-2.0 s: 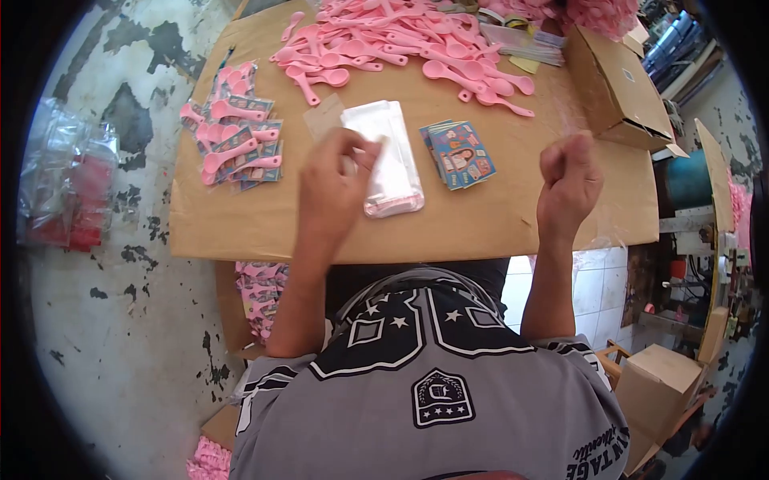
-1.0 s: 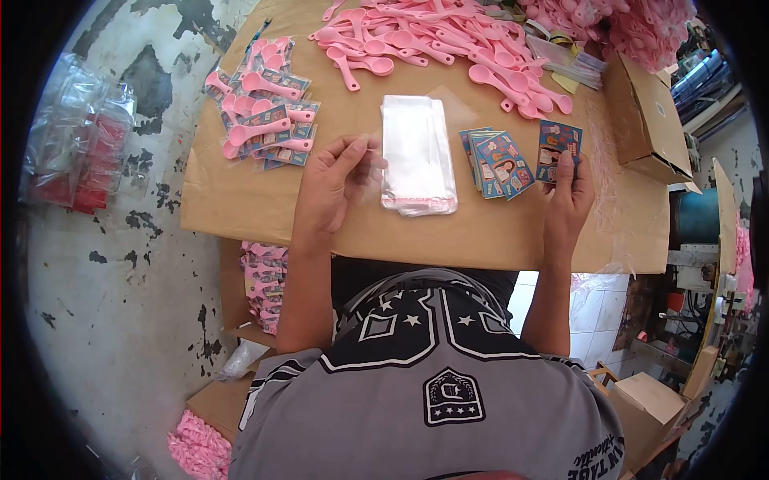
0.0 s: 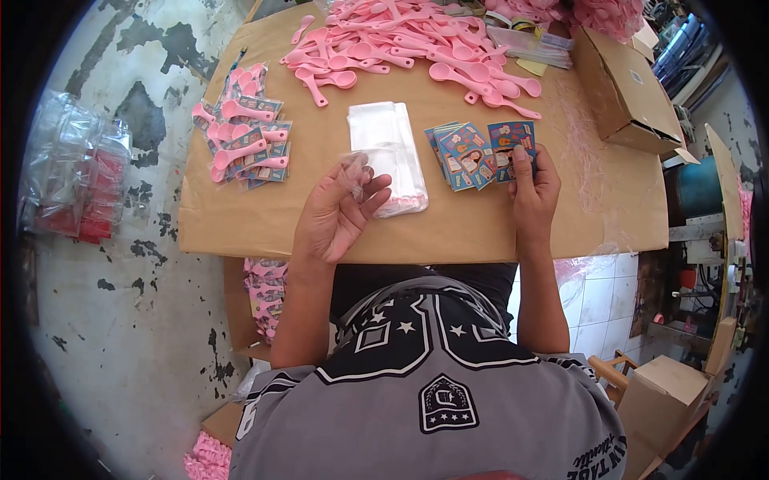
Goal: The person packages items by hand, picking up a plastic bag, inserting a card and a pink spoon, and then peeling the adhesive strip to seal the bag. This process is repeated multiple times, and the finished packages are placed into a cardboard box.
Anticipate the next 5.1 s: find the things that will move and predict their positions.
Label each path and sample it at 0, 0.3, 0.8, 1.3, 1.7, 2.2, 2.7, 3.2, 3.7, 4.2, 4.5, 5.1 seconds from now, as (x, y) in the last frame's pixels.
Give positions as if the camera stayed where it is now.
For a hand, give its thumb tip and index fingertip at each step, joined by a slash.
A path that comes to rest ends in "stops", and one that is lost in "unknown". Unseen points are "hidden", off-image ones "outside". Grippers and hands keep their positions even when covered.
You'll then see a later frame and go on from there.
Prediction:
clear plastic bag: (363, 168) (354, 147) (373, 178) (342, 175) (355, 191) (368, 189) (423, 199) (417, 194) (399, 221) (380, 205) (319, 200) (315, 176)
blue illustrated card: (512, 150) (506, 142) (448, 198) (451, 220) (432, 243) (452, 229) (443, 216) (408, 202) (388, 224) (377, 205) (319, 201) (314, 179)
left hand: (350, 171)/(360, 157) (358, 158)/(357, 144) (398, 182)/(395, 156) (396, 194)/(400, 171) (395, 213)/(398, 193) (406, 209)/(407, 184) (432, 209)/(433, 190) (436, 221)/(440, 198) (367, 191)/(356, 140) (372, 174)/(390, 154) (298, 174)/(315, 157) (279, 154)/(300, 133)
right hand: (520, 150)/(509, 152) (515, 152)/(510, 143) (464, 202)/(457, 192) (465, 220)/(459, 211) (460, 240)/(455, 231) (485, 237)/(478, 228) (479, 223)/(473, 212) (450, 213)/(450, 197) (423, 226)/(426, 220) (426, 237)/(430, 224) (515, 128)/(515, 120) (535, 116)/(540, 109)

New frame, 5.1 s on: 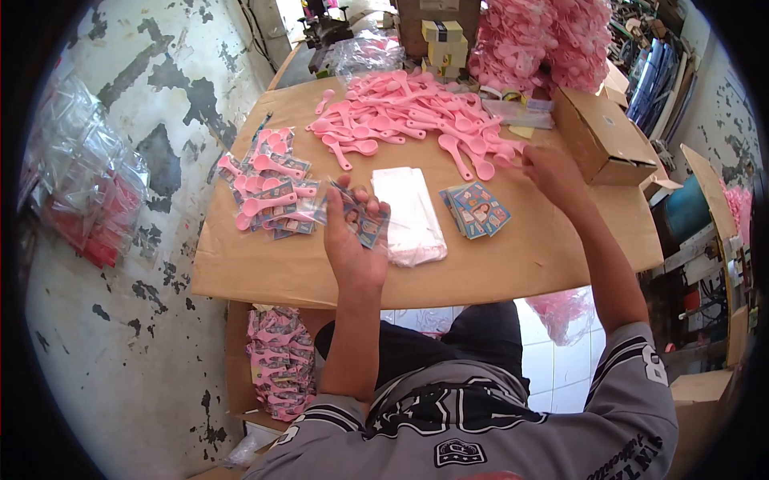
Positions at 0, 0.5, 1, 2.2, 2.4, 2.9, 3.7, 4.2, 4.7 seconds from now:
clear plastic bag: (356, 216) (357, 213) (411, 233) (452, 232) (438, 252) (431, 260) (444, 260) (450, 265) (423, 256)
blue illustrated card: (357, 217) (351, 210) (405, 231) (451, 238) (437, 260) (428, 272) (442, 271) (446, 279) (423, 259)
pink plastic spoon: (513, 163) (451, 250) (404, 227) (446, 246) (438, 258) hidden hidden hidden hidden
left hand: (327, 192)/(343, 179) (318, 192)/(337, 174) (376, 205)/(402, 188) (415, 220)/(427, 201) (442, 241)/(438, 214) (436, 251)/(425, 213) (449, 254)/(438, 210) (451, 273)/(443, 225) (421, 240)/(420, 223)
right hand: (529, 169)/(532, 162) (474, 260)/(472, 253) (448, 253)/(458, 238) (459, 240)/(466, 200) (452, 249)/(461, 206) (458, 228)/(454, 205) (467, 224)/(468, 207) (474, 217)/(477, 206) (494, 214)/(488, 212)

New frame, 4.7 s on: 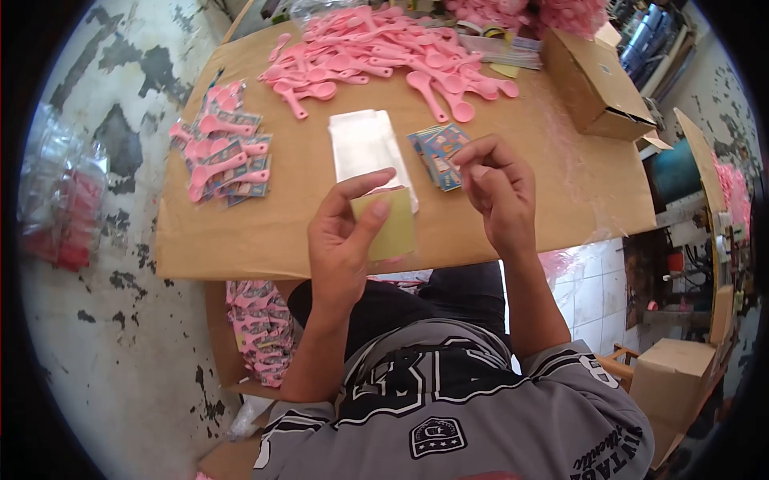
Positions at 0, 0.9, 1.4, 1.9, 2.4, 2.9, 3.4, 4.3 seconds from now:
clear plastic bag: (386, 221) (411, 233) (394, 229) (209, 160) hidden hidden hidden hidden
blue illustrated card: (386, 224) (411, 236) (394, 230) (209, 160) hidden hidden hidden hidden
left hand: (381, 202)/(381, 179) (367, 215)/(371, 206) (381, 241)/(370, 187) (229, 178)/(235, 142) (173, 164)/(164, 167) (183, 129)/(171, 132) (191, 113)/(211, 115) (218, 130)/(224, 126)
right hand: (474, 167)/(466, 164) (441, 199)/(429, 204) (416, 210)/(424, 175) (486, 181)/(482, 165) (317, 184)/(306, 116) (220, 175)/(239, 100) (218, 158)/(248, 116) (206, 140)/(231, 136)

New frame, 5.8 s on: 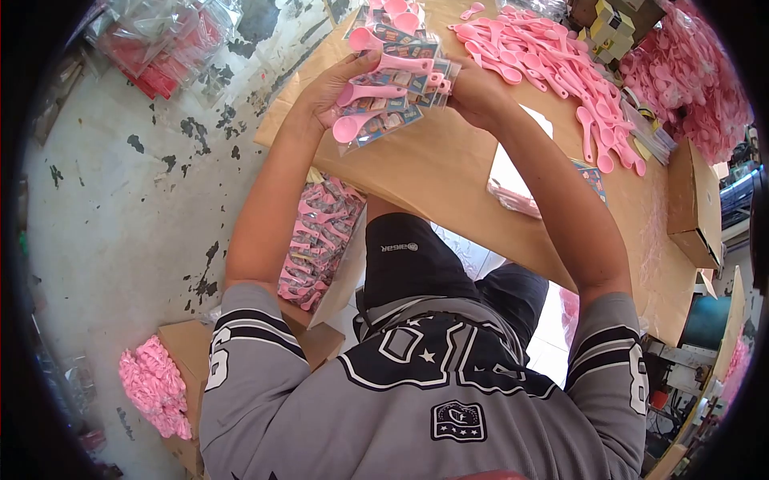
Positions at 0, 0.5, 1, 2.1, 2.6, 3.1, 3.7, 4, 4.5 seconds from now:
pile of packaged spoons: (390, 74) (375, 92) (231, 155) (306, 222) (318, 227) stops
clear plastic bag: hidden hidden hidden hidden hidden hidden (539, 156) (531, 152) (507, 107)
blue illustrated card: (591, 180) (591, 180) (591, 180) (591, 180) (591, 180) (591, 180) (596, 192) (600, 183) (627, 198)
left hand: (376, 48)/(391, 54) (351, 66)/(373, 67) (206, 164)/(233, 143) (313, 206)/(308, 214) (381, 182)/(374, 168) (442, 211)/(441, 192) (510, 166)/(489, 172) (515, 150)/(495, 149) (490, 116)/(490, 119)
right hand: (421, 64)/(412, 63) (407, 87)/(393, 83) (427, 99)/(413, 97) (582, 146)/(562, 131) (703, 216)/(680, 170) (662, 201)/(667, 181) (603, 202)/(612, 202) (609, 195)/(605, 202) (635, 205)/(626, 203)

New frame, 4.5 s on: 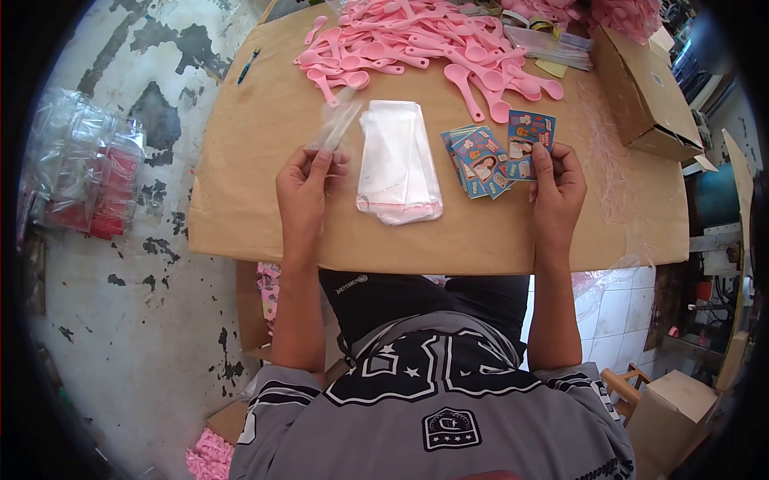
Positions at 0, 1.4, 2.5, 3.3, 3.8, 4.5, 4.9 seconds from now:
clear plastic bag: (334, 132) (294, 153) (378, 188) (307, 211) (287, 208) (357, 208) (353, 204)
blue illustrated card: (529, 145) (379, 182) (372, 188) (306, 204) (285, 199) (355, 203) (348, 201)
pink plastic spoon: (463, 89) (463, 89) (463, 89) (463, 89) (430, 80) (348, 194) (340, 186)
left hand: (327, 149)/(335, 147) (314, 169)/(321, 155) (356, 168)/(344, 125) (280, 172)/(296, 154) (241, 186)/(262, 160) (310, 176)/(347, 150) (322, 167)/(360, 144)
right hand: (543, 147)/(533, 150) (397, 180)/(395, 182) (405, 191)/(405, 190) (467, 131)/(475, 129) (451, 105)/(455, 97) (402, 231)/(418, 216) (429, 225)/(413, 182)

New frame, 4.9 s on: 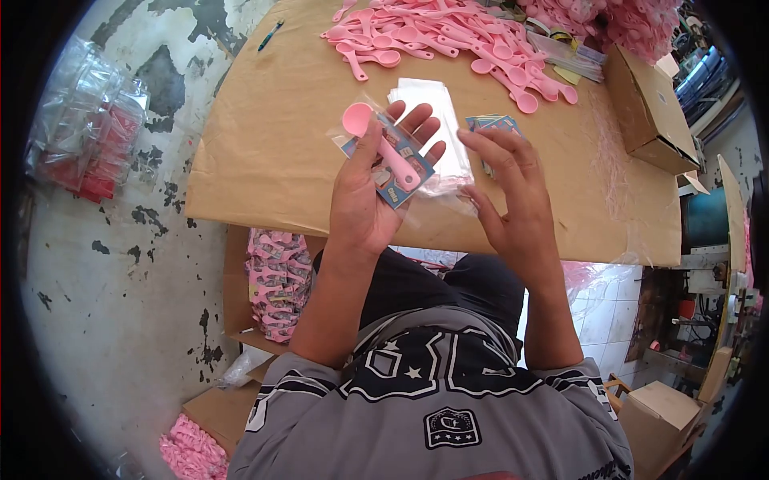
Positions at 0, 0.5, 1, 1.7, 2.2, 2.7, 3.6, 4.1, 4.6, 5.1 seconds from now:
clear plastic bag: (394, 162) (454, 164) (449, 190) (445, 206) (427, 199) (445, 196) (440, 204) (301, 138) stops
blue illustrated card: (388, 160) (453, 176) (442, 202) (442, 218) (426, 203) (445, 198) (442, 205) (304, 141) stops
pink plastic spoon: (381, 144) (451, 193) hidden hidden hidden hidden hidden (300, 133) stops
clear plastic bag: hidden hidden (397, 143) (397, 143) (397, 143) (397, 143) (397, 143) (397, 143) (392, 131) (364, 103)
blue illustrated card: (497, 130) (497, 130) (497, 130) (497, 130) (497, 130) (497, 130) (497, 130) (497, 130) (532, 129) (519, 103)
left hand: (368, 120)/(405, 107) (405, 140)/(432, 120) (461, 186)/(456, 132) (448, 219)/(452, 157) (433, 184)/(437, 155) (442, 175)/(450, 154) (424, 197)/(423, 163) (315, 149)/(314, 126) (389, 152)/(371, 154) (356, 135)/(357, 128)
right hand: (466, 193)/(461, 145) (467, 179)/(476, 131) (502, 160)/(515, 132) (485, 157)/(487, 144) (640, 160)/(638, 134) (487, 178)/(480, 166) (479, 187)/(483, 170) (602, 164)/(608, 151) (524, 152)/(533, 150) (551, 141)/(546, 139)

